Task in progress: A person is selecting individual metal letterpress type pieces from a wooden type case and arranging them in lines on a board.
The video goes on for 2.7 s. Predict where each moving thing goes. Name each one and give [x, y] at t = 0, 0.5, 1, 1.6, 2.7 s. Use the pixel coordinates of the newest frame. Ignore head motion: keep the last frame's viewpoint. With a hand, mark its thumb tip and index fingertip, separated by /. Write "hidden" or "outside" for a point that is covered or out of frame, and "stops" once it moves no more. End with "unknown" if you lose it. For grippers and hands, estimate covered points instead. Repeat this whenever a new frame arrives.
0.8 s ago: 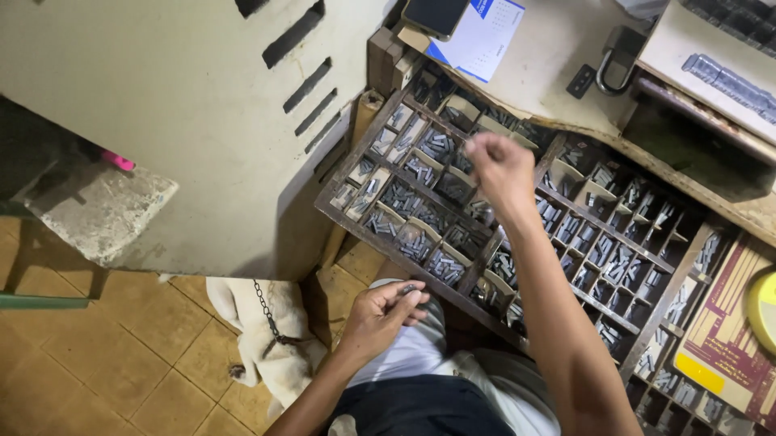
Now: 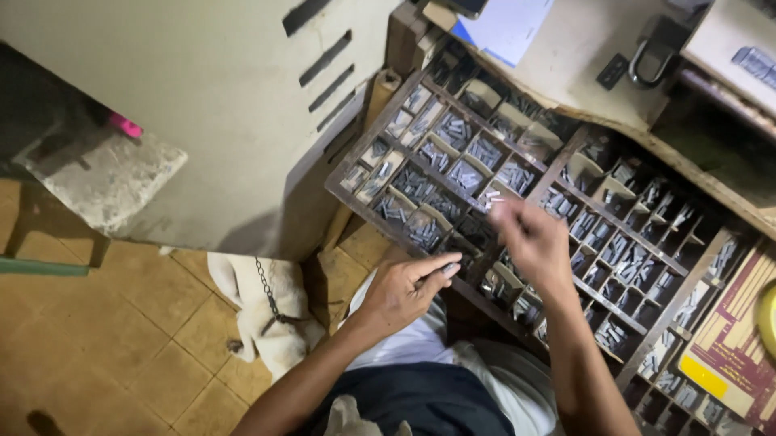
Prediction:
small bunch of metal type pieces: [450, 269] [463, 280] [480, 281] [438, 274] [412, 268]
left hand: [447, 275]/[458, 257] [453, 286]/[470, 265] [459, 290]/[471, 277] [454, 280]/[460, 267] [418, 263]/[429, 255]
right hand: [491, 208]/[489, 210] [459, 288]/[464, 272] [497, 293]/[497, 289] [610, 295]/[632, 278] [473, 127]/[477, 120]

